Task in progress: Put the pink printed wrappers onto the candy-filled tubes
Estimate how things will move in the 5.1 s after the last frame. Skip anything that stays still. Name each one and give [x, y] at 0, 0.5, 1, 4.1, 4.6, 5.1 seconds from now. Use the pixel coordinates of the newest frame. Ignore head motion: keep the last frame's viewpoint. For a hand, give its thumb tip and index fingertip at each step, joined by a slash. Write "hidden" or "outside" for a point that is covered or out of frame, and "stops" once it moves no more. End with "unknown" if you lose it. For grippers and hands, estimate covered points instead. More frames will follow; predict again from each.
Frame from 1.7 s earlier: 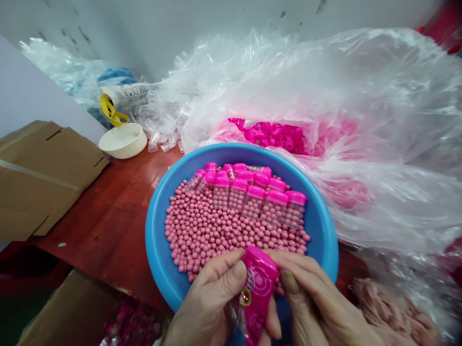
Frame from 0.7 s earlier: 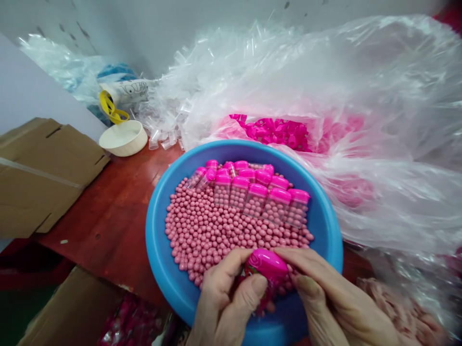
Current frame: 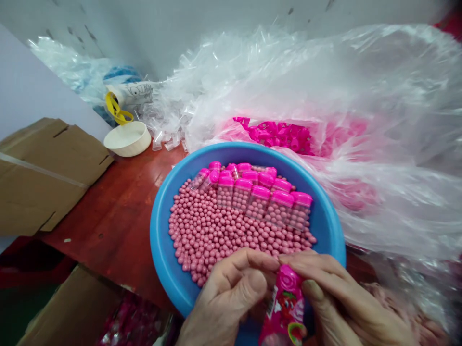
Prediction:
candy tube with pink printed wrapper: [286, 308] [282, 304] [283, 300] [262, 297] [260, 296] [259, 294]
left hand: [265, 272]/[277, 271] [280, 282]/[258, 259] [290, 297]/[279, 277] [253, 259]/[254, 254] stops
right hand: [294, 278]/[289, 270] [291, 298]/[286, 270] [297, 300]/[294, 295] [282, 283]/[274, 272] unknown

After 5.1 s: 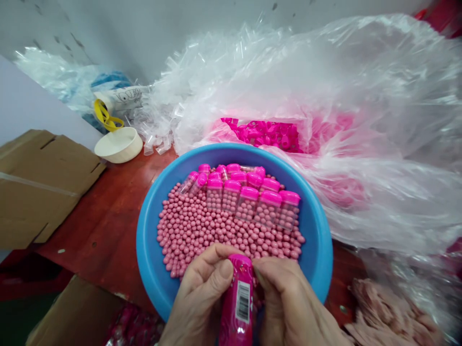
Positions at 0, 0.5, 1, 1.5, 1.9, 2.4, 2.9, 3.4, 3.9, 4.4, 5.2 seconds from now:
candy tube with pink printed wrapper: [238, 301] [236, 279] [265, 295] [260, 298] [258, 305] [256, 301] [254, 299] [259, 300] [250, 255] [232, 249] [247, 262]
left hand: [237, 260]/[238, 258] [222, 259]/[219, 245] [243, 274]/[245, 259] [250, 291]/[246, 266] [257, 292]/[252, 268] [231, 278]/[239, 260] [252, 298]/[258, 279] [254, 290]/[262, 270] [239, 274]/[244, 251] [231, 273]/[226, 248] [250, 291]/[243, 272]
right hand: [261, 270]/[248, 269] [237, 299]/[242, 258] [280, 288]/[269, 272] [287, 305]/[271, 289] [280, 302]/[258, 291] [279, 304]/[262, 282] [275, 304]/[252, 287] [273, 290]/[260, 282] [262, 292]/[254, 279] [254, 290]/[235, 278] [285, 250]/[270, 239]

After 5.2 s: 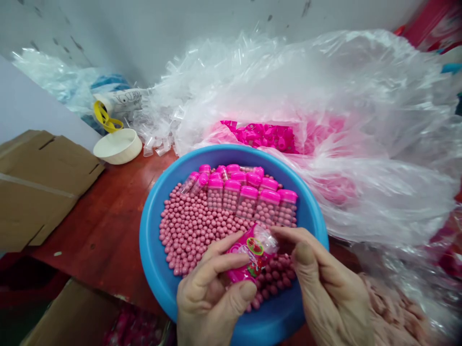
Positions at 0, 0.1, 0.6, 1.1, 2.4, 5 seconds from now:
candy tube with pink printed wrapper: [250, 256] [251, 255] [259, 269] [252, 275] [244, 252] [229, 255]
left hand: [254, 281]/[247, 264] [254, 280]/[246, 260] [256, 286]/[245, 251] [240, 288]/[242, 254] [215, 258]/[217, 255] [216, 233]/[233, 239]
right hand: [286, 243]/[271, 233] [279, 248]/[271, 237] [284, 255]/[282, 254] [280, 276]/[281, 267] [261, 268]/[256, 273] unknown

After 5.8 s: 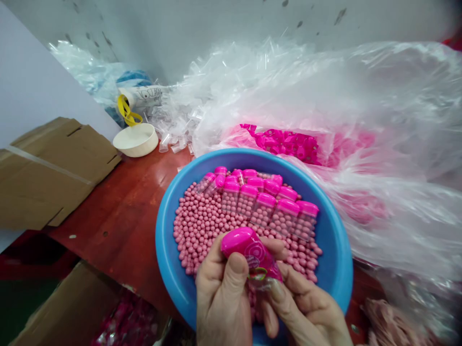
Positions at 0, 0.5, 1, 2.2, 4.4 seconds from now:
candy tube with pink printed wrapper: [252, 257] [249, 247] [239, 246] [234, 241] [229, 250]
left hand: [244, 247]/[253, 240] [257, 248]/[262, 244] [243, 244]/[249, 243] [237, 242]/[242, 230] [214, 230]/[224, 235]

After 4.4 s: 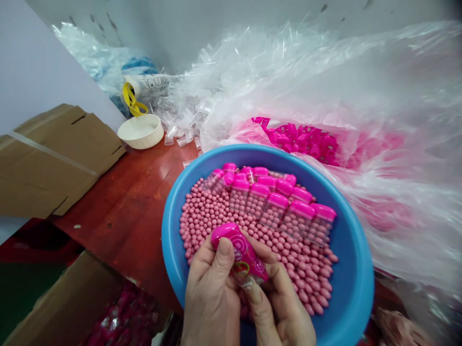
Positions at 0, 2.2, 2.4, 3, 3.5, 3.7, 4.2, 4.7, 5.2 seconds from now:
candy tube with pink printed wrapper: [240, 253] [242, 253] [251, 252] [252, 289] [255, 285] [256, 283] [251, 276] [245, 269] [259, 283]
left hand: [226, 231]/[235, 237] [233, 237]/[237, 236] [236, 233]/[242, 229] [254, 291]/[259, 259] [255, 277]/[255, 262] [258, 274]/[259, 258] [245, 260]/[250, 248] [232, 251]/[244, 252] [260, 267]/[267, 254]

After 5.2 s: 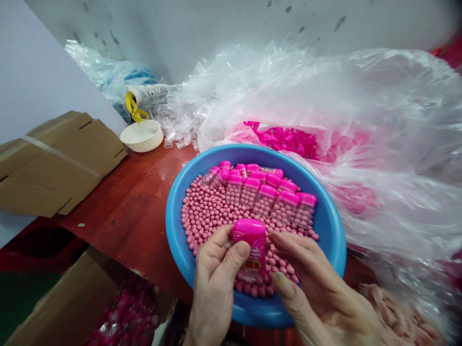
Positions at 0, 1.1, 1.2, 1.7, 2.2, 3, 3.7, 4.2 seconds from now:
candy tube with pink printed wrapper: [250, 249] [268, 261] [269, 262] [271, 267] [267, 256] [262, 264] [260, 270] [260, 270]
left hand: [250, 236]/[256, 226] [264, 251]/[279, 237] [261, 251]/[276, 240] [253, 251]/[263, 257] [262, 247]/[274, 240] [253, 240]/[281, 260] [255, 241]/[262, 228] [257, 240]/[260, 231]
right hand: [272, 269]/[278, 235] [276, 250]/[277, 236] [277, 251]/[280, 238] [279, 250]/[279, 237] [270, 256]/[277, 233] [274, 248]/[272, 234] [277, 251]/[274, 243] [273, 252]/[268, 244]

